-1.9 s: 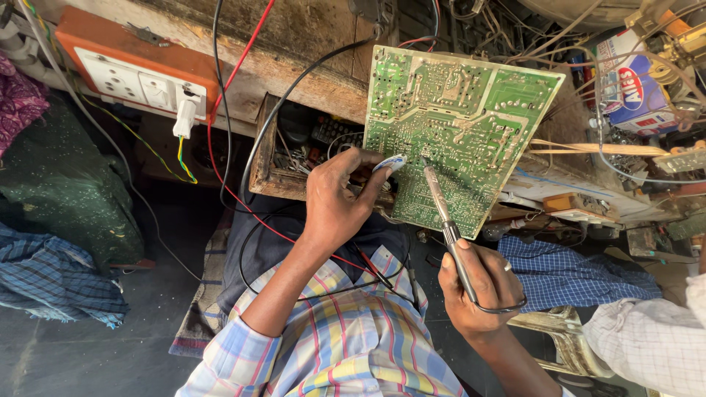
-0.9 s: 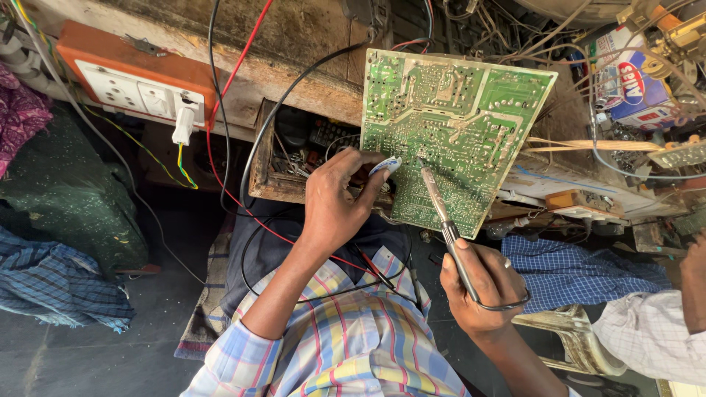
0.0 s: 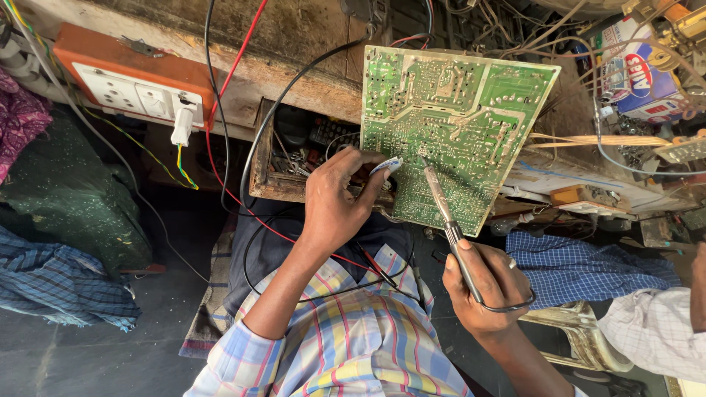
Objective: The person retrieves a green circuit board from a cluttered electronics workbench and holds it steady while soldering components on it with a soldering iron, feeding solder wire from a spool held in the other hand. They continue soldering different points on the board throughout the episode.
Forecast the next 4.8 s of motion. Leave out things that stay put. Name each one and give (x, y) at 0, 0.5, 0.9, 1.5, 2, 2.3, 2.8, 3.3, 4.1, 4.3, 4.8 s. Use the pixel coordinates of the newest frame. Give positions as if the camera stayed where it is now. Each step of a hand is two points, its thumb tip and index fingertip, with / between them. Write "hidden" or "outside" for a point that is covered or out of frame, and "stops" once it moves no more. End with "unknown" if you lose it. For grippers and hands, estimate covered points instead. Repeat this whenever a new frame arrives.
soldering iron with black handle: (452, 229) (454, 230) (455, 231) (565, 273) (673, 226) (652, 214) (637, 201) (621, 205) (608, 188) (609, 184) (617, 175)
small blue and white solder wire spool: (387, 167) (388, 166) (389, 168) (513, 193) (602, 140) (591, 132) (582, 125) hidden hidden hidden hidden
left hand: (386, 172)/(380, 159) (387, 172)/(380, 160) (387, 173)/(381, 162) (509, 199)/(509, 183) (594, 141)/(606, 130) (586, 133)/(594, 121) (579, 126)/(588, 111) (538, 126)/(548, 107) (560, 111)/(579, 89) (567, 101)/(584, 78) (570, 92)/(587, 65)
right hand: (451, 254)/(465, 239) (454, 255)/(467, 239) (452, 256)/(466, 240) (556, 303)/(588, 295) (641, 237)/(666, 236) (631, 223)/(641, 217) (627, 213)/(631, 208) (616, 219)/(621, 213) (609, 194)/(613, 188) (612, 190)/(614, 185) (620, 179)/(621, 173)

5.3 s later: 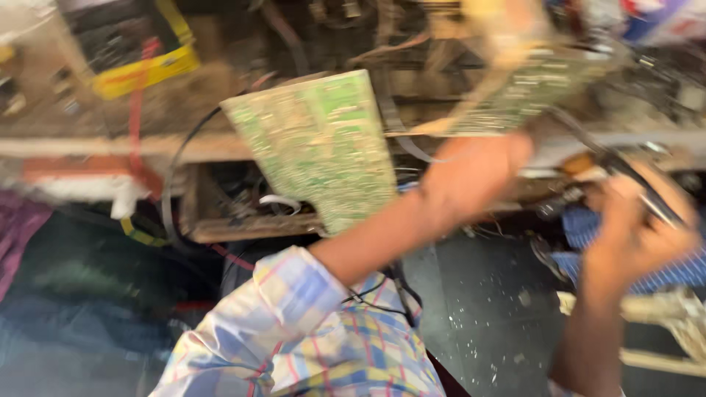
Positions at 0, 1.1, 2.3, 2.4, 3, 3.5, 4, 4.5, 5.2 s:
soldering iron with black handle: (613, 163) (336, 252) (330, 241) (328, 240) (316, 243) (316, 240) (318, 237) (320, 237) (311, 240)
left hand: (508, 172)/(533, 129) (267, 188)/(263, 182) (264, 190)/(261, 183) (265, 189)/(261, 183) (264, 191)/(260, 184) (261, 191)/(256, 185) stops
right hand: (612, 186)/(616, 174) (344, 274)/(349, 261) (336, 265)/(337, 251) (335, 265)/(335, 250) (323, 267)/(315, 253) (326, 263)/(317, 251) (332, 261)/(320, 248) (333, 263)/(323, 248) (322, 266)/(309, 251)

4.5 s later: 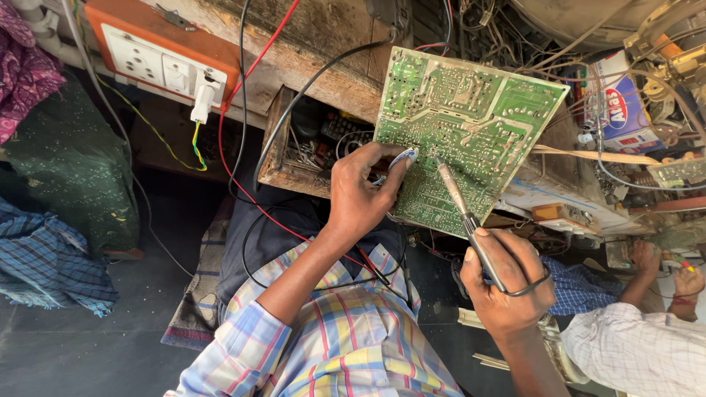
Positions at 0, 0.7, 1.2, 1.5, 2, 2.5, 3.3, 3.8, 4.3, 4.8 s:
right hand: (471, 248)/(482, 234) (457, 248)/(467, 233) (466, 247)/(476, 231) (468, 246)/(479, 231) (468, 247)/(477, 231) (467, 247)/(478, 231) (470, 245)/(479, 230) (470, 246)/(481, 231) (466, 247)/(476, 232) (462, 246)/(473, 231)

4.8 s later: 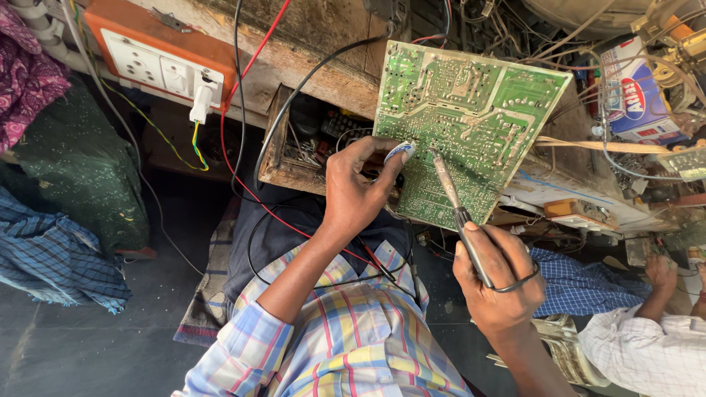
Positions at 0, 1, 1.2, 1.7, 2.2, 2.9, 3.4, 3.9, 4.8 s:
soldering iron with black handle: (462, 216) (465, 218) (466, 216) (466, 213) (461, 214) (463, 214) (466, 227) (395, 251) (508, 254)
small blue and white solder wire spool: (402, 150) (399, 148) (398, 147) (398, 147) (399, 147) (400, 150) (371, 168) (102, 352) (296, 234)
left hand: (403, 155)/(399, 147) (399, 152)/(397, 145) (399, 151)/(397, 144) (400, 149)/(397, 143) (400, 151)/(397, 144) (401, 153)/(397, 147) (370, 173)/(369, 163) (106, 328)/(96, 345) (301, 234)/(290, 231)
right hand: (461, 242)/(471, 226) (468, 244)/(477, 228) (470, 244)/(478, 226) (470, 241)/(479, 225) (462, 241)/(470, 226) (463, 239)/(473, 225) (474, 258)/(482, 250) (415, 283)/(417, 255) (518, 277)/(537, 260)

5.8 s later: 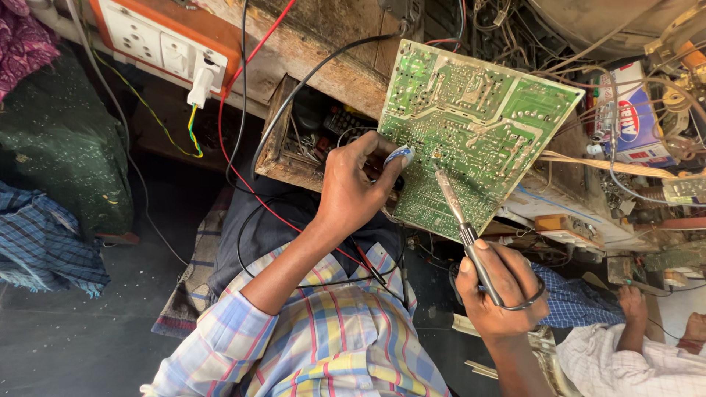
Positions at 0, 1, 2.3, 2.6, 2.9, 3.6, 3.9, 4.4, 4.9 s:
right hand: (467, 256)/(482, 243) (456, 254)/(471, 241) (451, 254)/(465, 243) (450, 255)/(464, 243) (452, 254)/(470, 243) (456, 260)/(474, 249) (456, 256)/(472, 244) (456, 254)/(472, 241) (454, 249)/(467, 237)

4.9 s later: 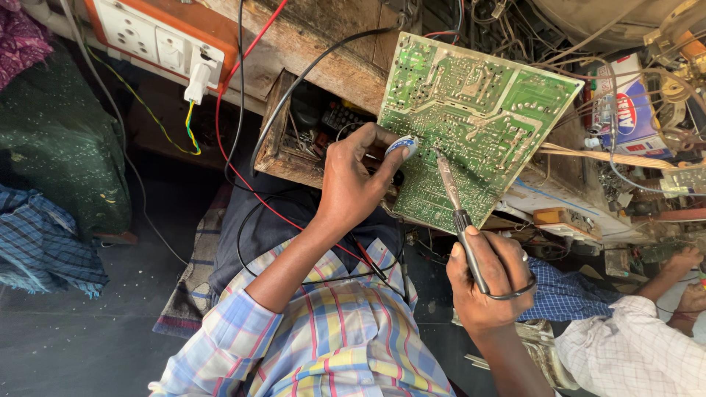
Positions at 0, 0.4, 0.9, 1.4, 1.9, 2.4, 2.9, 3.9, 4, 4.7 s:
right hand: (456, 242)/(469, 229) (457, 240)/(471, 227) (462, 242)/(474, 227) (459, 242)/(466, 228) (461, 240)/(470, 227) (469, 236)/(482, 224) (468, 237)/(483, 224) (471, 240)/(486, 225) (472, 240)/(487, 225) (480, 247)/(492, 235)

